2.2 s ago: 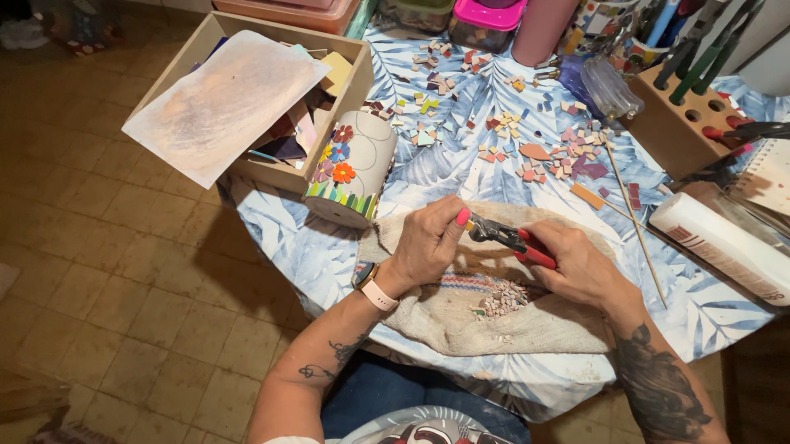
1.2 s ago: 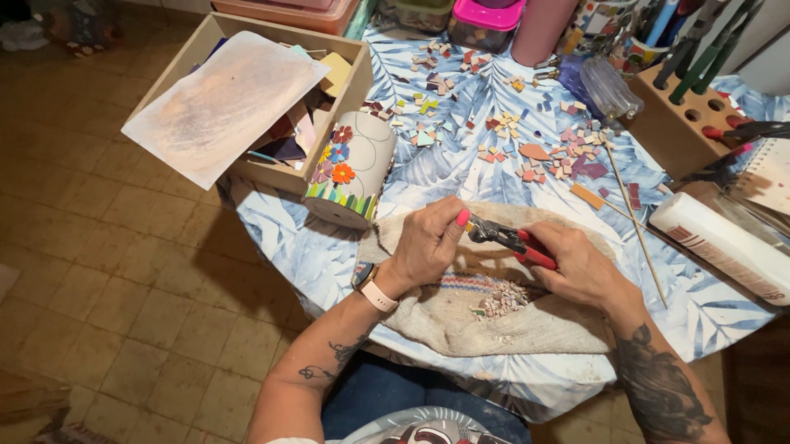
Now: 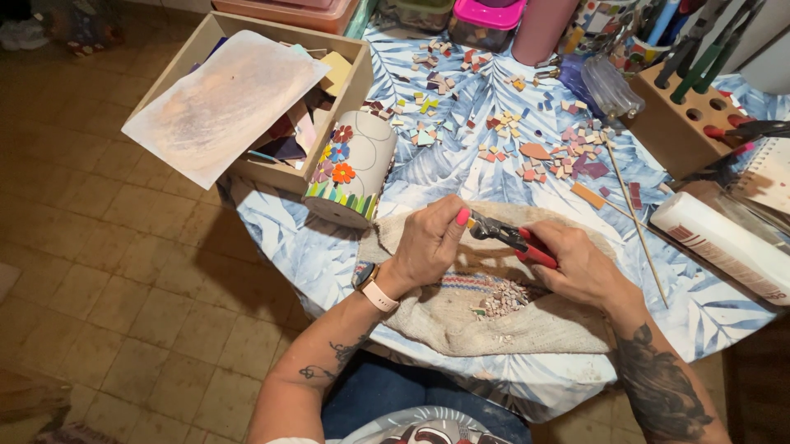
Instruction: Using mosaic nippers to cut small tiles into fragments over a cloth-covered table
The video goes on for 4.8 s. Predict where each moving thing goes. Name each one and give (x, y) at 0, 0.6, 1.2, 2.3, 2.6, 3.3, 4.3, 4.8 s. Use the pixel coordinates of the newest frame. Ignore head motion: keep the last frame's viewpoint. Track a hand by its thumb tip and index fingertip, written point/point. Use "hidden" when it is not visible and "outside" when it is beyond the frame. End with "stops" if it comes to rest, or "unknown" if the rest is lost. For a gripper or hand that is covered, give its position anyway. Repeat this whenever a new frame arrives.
left hand: (463, 212)/(464, 227) (469, 231)/(466, 238) (468, 220)/(468, 229) (472, 223)/(464, 238) (475, 221)/(466, 235) (476, 223)/(469, 237) (473, 223)/(466, 240) (479, 226)/(468, 241)

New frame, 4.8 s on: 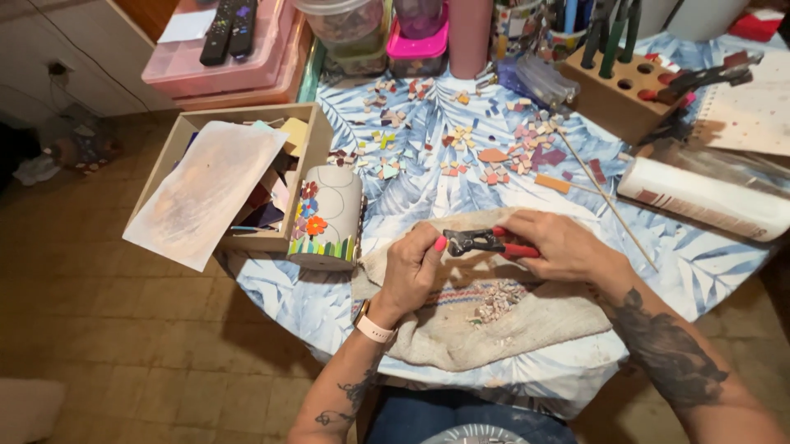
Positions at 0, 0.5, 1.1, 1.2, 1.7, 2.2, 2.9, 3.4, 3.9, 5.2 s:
red-handled mosaic nippers: (492, 242) (493, 243) (495, 243) (496, 244) (494, 242) (510, 223) (513, 233) (511, 238) (499, 231) (495, 238)
tiny yellow tile piece: hidden hidden hidden hidden (444, 243) (459, 248) (480, 255) (483, 252) hidden (440, 237)
left hand: (443, 239)/(440, 255) (444, 240)/(441, 257) (445, 243)/(443, 257) (445, 244)/(443, 258) (441, 242)/(440, 257) (444, 232)/(450, 253) (470, 248)/(481, 267) (476, 251)/(482, 267) (428, 228)/(432, 245) (431, 228)/(434, 249)
right hand: (516, 264)/(503, 236) (516, 264)/(501, 237) (517, 263)/(507, 240) (517, 263)/(506, 240) (509, 258)/(509, 241) (502, 247)/(493, 229) (479, 262)/(489, 248) (483, 261)/(483, 246) (516, 252)/(502, 227) (516, 260)/(500, 239)

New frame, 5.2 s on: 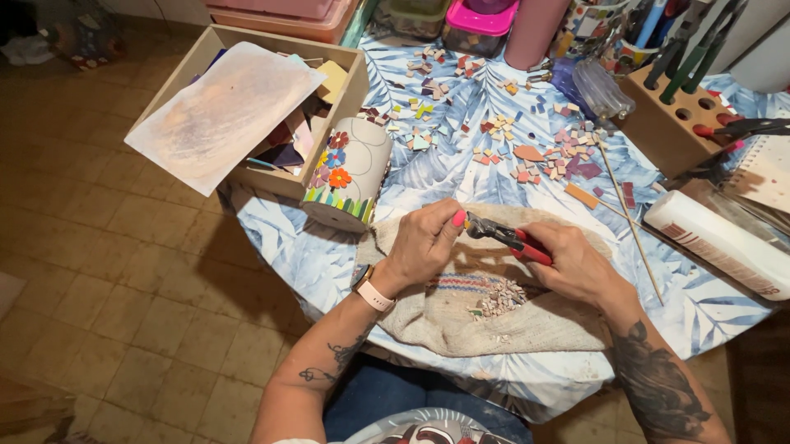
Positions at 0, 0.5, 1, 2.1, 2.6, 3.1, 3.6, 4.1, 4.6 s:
red-handled mosaic nippers: (512, 238) (511, 241) (510, 241) (512, 242) (515, 242) (512, 243) (515, 243) (534, 213) (566, 267)
left hand: (461, 212)/(456, 234) (466, 217)/(459, 232) (465, 221)/(460, 234) (467, 224)/(459, 236) (464, 223)/(461, 239) (467, 223)/(459, 238) (465, 222)/(462, 238) (468, 211)/(475, 227) (460, 212)/(475, 219)
right hand: (529, 265)/(517, 241) (530, 267)/(515, 238) (530, 270)/(516, 240) (530, 268)/(514, 234) (529, 266)/(518, 242) (532, 269)/(514, 235) (533, 266)/(520, 245) (540, 242)/(538, 211) (559, 296)/(580, 262)

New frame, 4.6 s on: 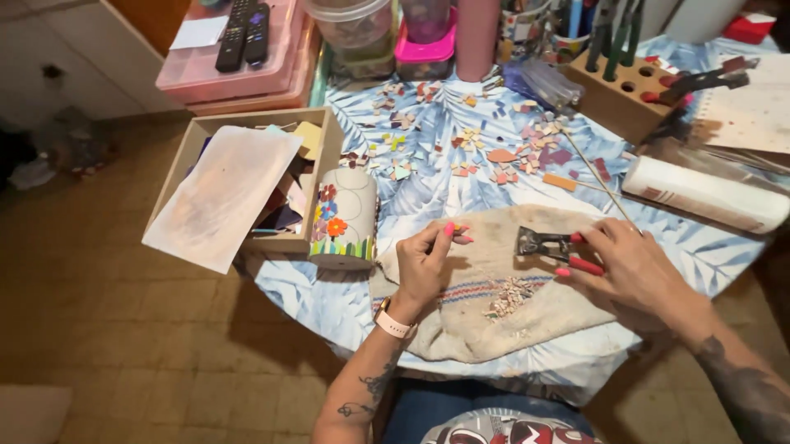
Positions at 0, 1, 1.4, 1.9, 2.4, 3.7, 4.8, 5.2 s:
red-handled mosaic nippers: (565, 248) (576, 263) stops
tiny yellow tile piece: (458, 232) (466, 228) (449, 212) (431, 195) stops
left hand: (451, 228)/(466, 229) (436, 229)/(456, 228) (467, 244)/(470, 234) (487, 266)/(484, 258) (492, 274)/(494, 257) (508, 382)/(528, 380) (450, 295)/(457, 307) (448, 282)/(454, 294)
right hand: (565, 276)/(576, 240) (470, 237)/(458, 221) (467, 187)/(458, 182) (439, 186)/(428, 176) (514, 149)/(500, 132) (536, 156)/(534, 147) (463, 103)/(471, 96) (464, 101)/(474, 95)

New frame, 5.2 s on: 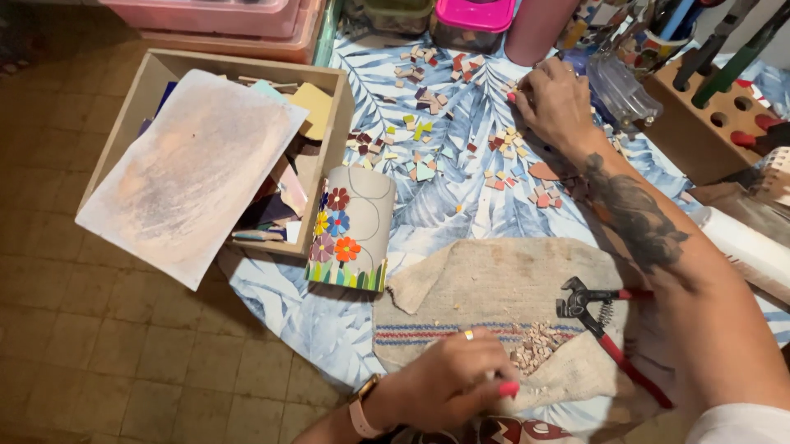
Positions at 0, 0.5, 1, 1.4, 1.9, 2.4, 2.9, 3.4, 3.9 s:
red-handled mosaic nippers: (606, 313) (606, 313) (606, 313) (601, 306) (684, 305) (652, 327) (572, 327) (551, 334) (550, 333)
yellow-orange tile piece: hidden (549, 319) (558, 386) (522, 367) (523, 374) (525, 380) (522, 360) stops
left hand: (514, 389)/(509, 390) (511, 328)/(529, 303) (548, 367)/(557, 372) (511, 353)/(518, 370) (503, 382)/(497, 399) (512, 374)/(511, 384) (503, 352)/(509, 369) stops
right hand: (518, 94)/(531, 89) (541, 314)/(559, 304) (569, 389)/(592, 357) (600, 355)/(630, 358) (710, 329)/(724, 353) (660, 378)/(659, 361) (599, 373)/(591, 341) (588, 384)/(573, 345) (588, 383)/(572, 346)

